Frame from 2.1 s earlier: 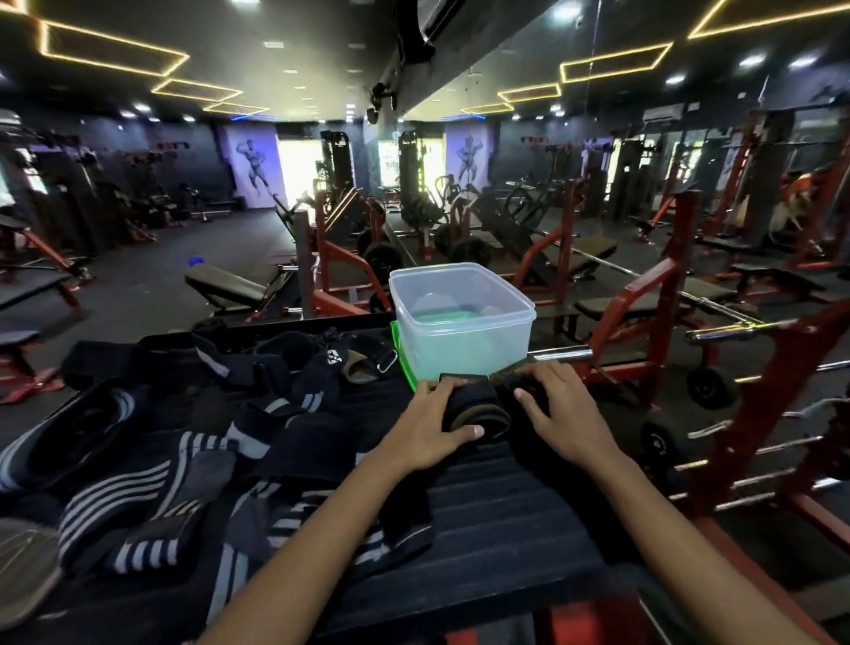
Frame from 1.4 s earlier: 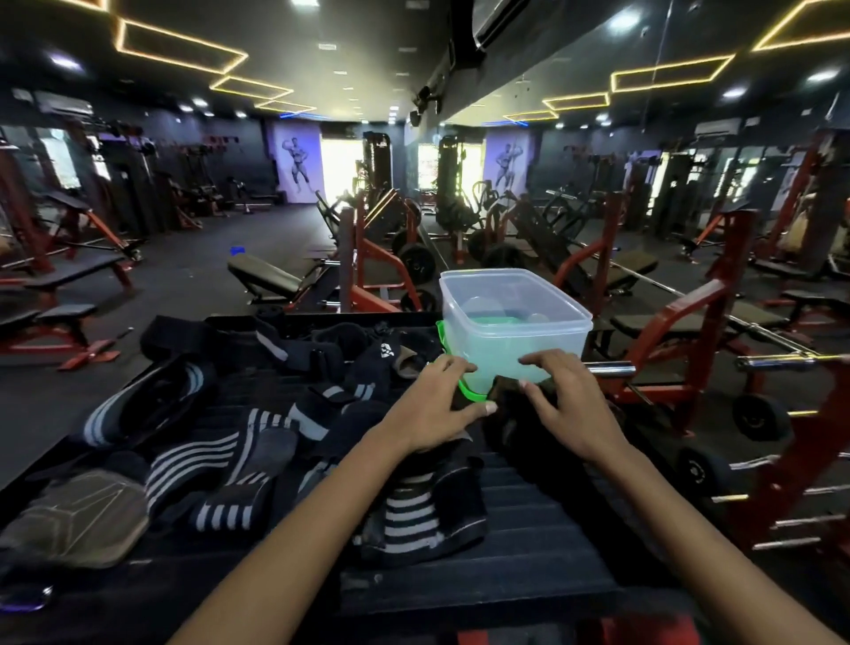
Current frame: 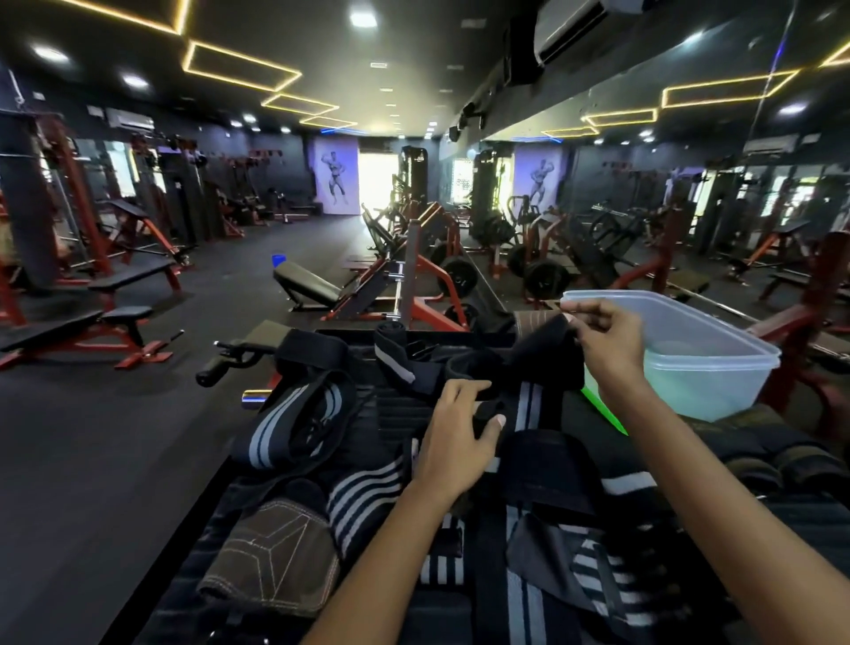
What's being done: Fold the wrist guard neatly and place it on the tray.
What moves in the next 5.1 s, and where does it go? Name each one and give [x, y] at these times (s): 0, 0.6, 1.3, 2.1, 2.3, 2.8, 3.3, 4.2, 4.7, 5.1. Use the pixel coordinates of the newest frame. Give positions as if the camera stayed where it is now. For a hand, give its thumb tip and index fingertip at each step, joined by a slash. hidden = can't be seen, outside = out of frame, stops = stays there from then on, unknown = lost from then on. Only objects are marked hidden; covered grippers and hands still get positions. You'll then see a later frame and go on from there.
brown leather wrist guard with black PROIRON strap: [545, 346] [547, 325] [497, 389] [537, 358] [536, 358] [521, 379] [485, 384] [481, 394] stops
left hand: [502, 412]/[493, 380] [504, 374]/[490, 330] [457, 370]/[467, 369] [429, 342]/[430, 323] [403, 330]/[402, 296] [457, 351]/[433, 306] [447, 351]/[435, 336] [473, 385]/[457, 380] [491, 385]/[478, 378] [454, 359]/[454, 336]
right hand: [564, 321]/[563, 309] [596, 296]/[600, 281] [514, 372]/[513, 341] [561, 339]/[576, 328] [563, 340]/[582, 330] [537, 367]/[560, 353] [496, 401]/[509, 368] [502, 428]/[511, 378] [490, 429]/[493, 374] [518, 403]/[506, 361]

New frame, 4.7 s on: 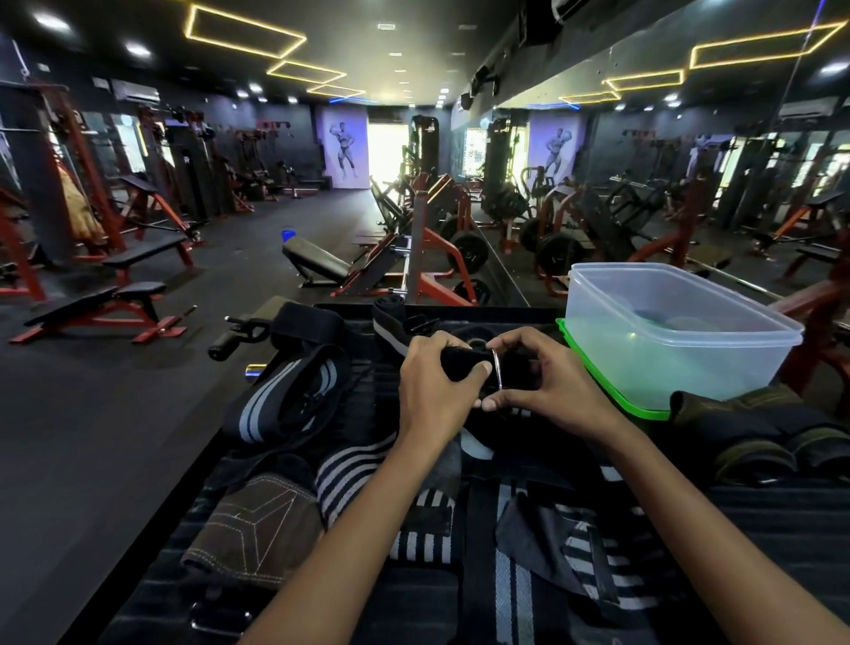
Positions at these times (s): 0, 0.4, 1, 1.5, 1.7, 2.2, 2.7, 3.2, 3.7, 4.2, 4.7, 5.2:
brown leather wrist guard with black PROIRON strap: [473, 372] [477, 370] [477, 376] [454, 340] [450, 341] [469, 342] [440, 342] [451, 337] [481, 331] [496, 344] [495, 363] [481, 401]
left hand: [486, 361]/[472, 354] [446, 333]/[447, 309] [466, 372]/[470, 364] [437, 331]/[428, 342] [431, 324]/[421, 329] [440, 329]/[460, 297] [406, 324]/[415, 297] [413, 321]/[424, 312] [491, 349]/[449, 282] [465, 342]/[471, 337] [478, 333]/[481, 348] [474, 327]/[480, 373]
right hand: [484, 407]/[489, 349] [514, 380]/[503, 337] [527, 346]/[517, 320] [603, 278]/[611, 274] [570, 287]/[531, 307] [524, 309]/[523, 332] [457, 371]/[476, 378] [461, 361]/[462, 372] [500, 326]/[497, 333] [501, 334]/[510, 317] [499, 335]/[530, 333] [482, 374]/[472, 367]

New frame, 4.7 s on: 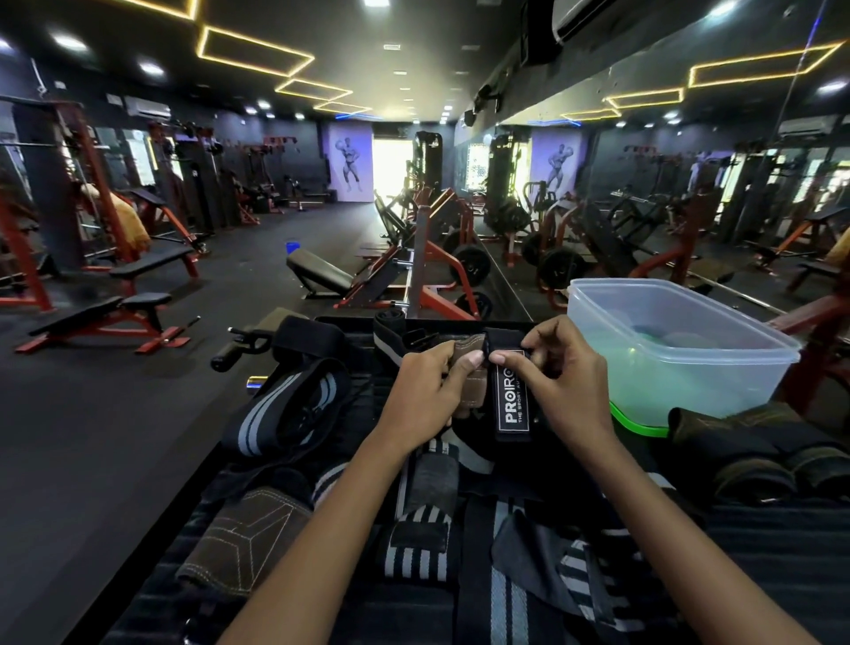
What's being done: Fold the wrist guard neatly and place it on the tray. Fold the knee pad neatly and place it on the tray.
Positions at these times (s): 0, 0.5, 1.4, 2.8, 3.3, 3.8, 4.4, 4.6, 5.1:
brown leather wrist guard with black PROIRON strap: [491, 379] [478, 417] [698, 428] outside outside stops
left hand: [475, 349]/[478, 363] [472, 342]/[477, 388] [486, 400]/[470, 354] [683, 486]/[658, 423] [679, 497]/[658, 432] [508, 403]/[493, 364] [431, 388]/[422, 362] [429, 393]/[420, 368] [440, 400]/[439, 374]
right hand: [496, 351]/[527, 349] [479, 389]/[470, 382] [714, 395]/[689, 406] outside outside [582, 395]/[590, 371] [440, 431]/[443, 400] [434, 445]/[437, 412] [460, 422]/[471, 399]

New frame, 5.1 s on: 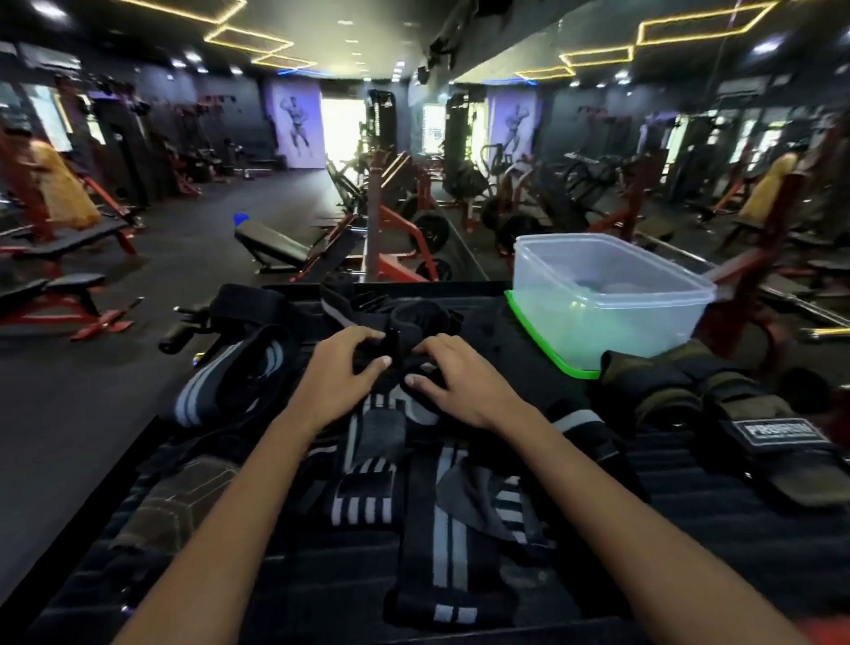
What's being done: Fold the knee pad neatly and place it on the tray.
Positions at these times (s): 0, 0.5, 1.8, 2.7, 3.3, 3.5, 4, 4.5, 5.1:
brown leather wrist guard with black PROIRON strap: [179, 505] [179, 505] [195, 506] [443, 290] [427, 303] [410, 293] [410, 322] [419, 331] [436, 339]
left hand: [386, 357]/[384, 333] [388, 358]/[388, 334] [159, 531]/[137, 452] [407, 283]/[411, 273] [394, 284]/[399, 274] [371, 268]/[389, 263] [385, 286]/[374, 271] [401, 298]/[380, 271] [418, 331]/[389, 303]
right hand: [406, 377]/[417, 354] [413, 370]/[422, 347] [190, 514]/[186, 439] [468, 288]/[456, 294] [454, 306]/[443, 319] [436, 295]/[443, 321] [433, 333]/[445, 355] [490, 284]/[487, 284] [475, 310]/[492, 243]

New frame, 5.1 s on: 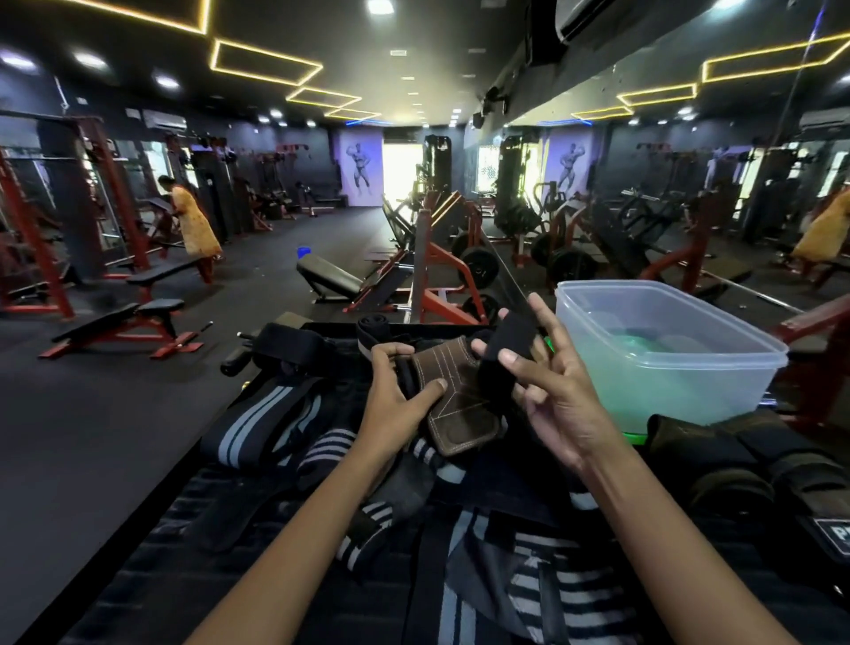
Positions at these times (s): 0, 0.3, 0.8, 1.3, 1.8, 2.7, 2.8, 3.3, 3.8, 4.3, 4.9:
brown leather wrist guard with black PROIRON strap: [460, 392] [455, 389] [474, 387] [471, 391] [469, 399] [481, 395] [480, 395] [462, 392] [464, 392] [451, 389] [442, 384]
left hand: [442, 382]/[414, 352] [437, 384]/[424, 351] [474, 417]/[461, 356] [479, 431]/[462, 357] [470, 435]/[456, 381] [480, 419]/[461, 361] [479, 416]/[464, 358] [457, 409]/[464, 346] [472, 420]/[442, 334] [477, 413]/[444, 340] [474, 430]/[466, 393]
right hand: [497, 367]/[521, 296] [513, 340]/[546, 289] [495, 350]/[566, 274] [481, 364]/[518, 297] [473, 380]/[480, 338] [486, 363]/[507, 322] [481, 367]/[501, 323] [449, 398]/[478, 332] [469, 396]/[473, 334] [472, 384]/[475, 351] [457, 387]/[458, 372]

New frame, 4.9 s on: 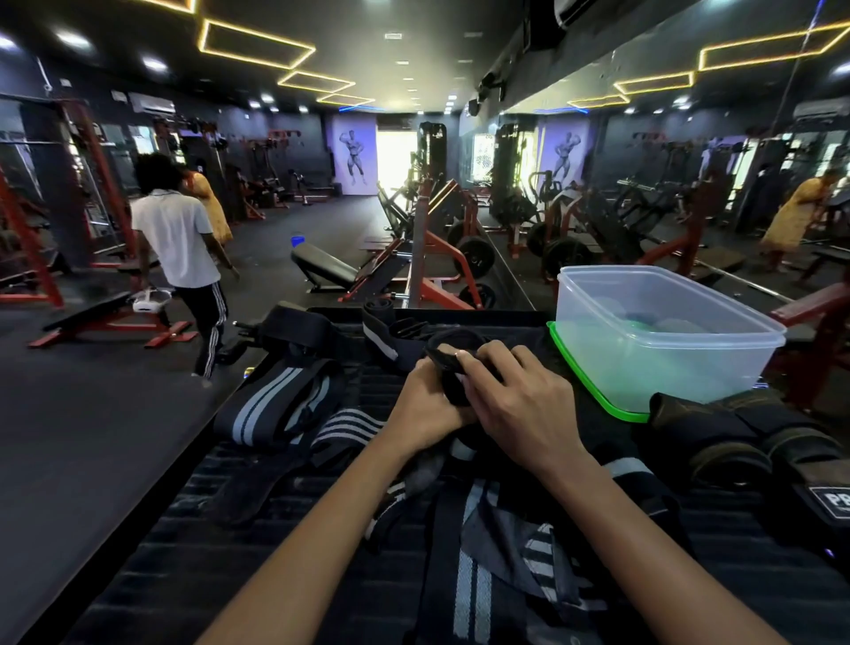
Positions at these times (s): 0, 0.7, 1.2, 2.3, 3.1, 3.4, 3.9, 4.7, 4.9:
brown leather wrist guard with black PROIRON strap: [454, 363] [445, 354] [450, 347] [472, 371] [468, 376] [478, 377] [481, 373] [492, 368] [490, 368]
left hand: [485, 408]/[477, 372] [472, 364]/[453, 357] [466, 340]/[437, 326] [479, 388]/[463, 350] [443, 391]/[436, 349] [455, 385]/[450, 339] [445, 380]/[440, 331] [463, 379]/[452, 320] [466, 380]/[456, 318]
right hand: [469, 365]/[471, 351] [463, 370]/[478, 347] [492, 375]/[476, 359] [496, 325]/[507, 336] [600, 292]/[607, 290] [542, 311]/[557, 308] [559, 308]/[589, 303] [544, 326]/[562, 328] [530, 335]/[537, 333]

